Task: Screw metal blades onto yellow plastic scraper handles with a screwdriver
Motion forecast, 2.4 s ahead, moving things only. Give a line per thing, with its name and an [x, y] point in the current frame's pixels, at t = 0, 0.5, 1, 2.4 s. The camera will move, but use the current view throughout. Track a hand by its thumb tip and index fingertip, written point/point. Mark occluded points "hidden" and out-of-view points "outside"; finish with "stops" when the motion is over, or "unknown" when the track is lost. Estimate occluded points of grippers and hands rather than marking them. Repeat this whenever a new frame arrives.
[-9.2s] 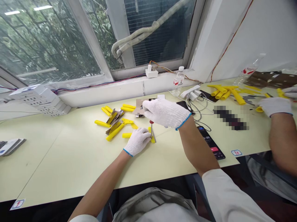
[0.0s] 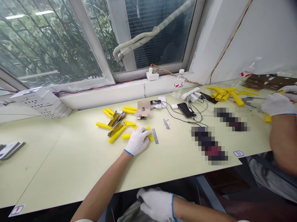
red and black screwdriver: [155, 208] [172, 161] [183, 131] [178, 133]
yellow plastic scraper handle: [142, 135] [141, 138] [143, 135] [144, 129]
flat metal blade: [155, 136] [159, 128] [162, 121] [163, 119]
left hand: [146, 137]/[151, 134] [143, 139]/[148, 132] [145, 137]/[148, 131] [143, 130]/[149, 126]

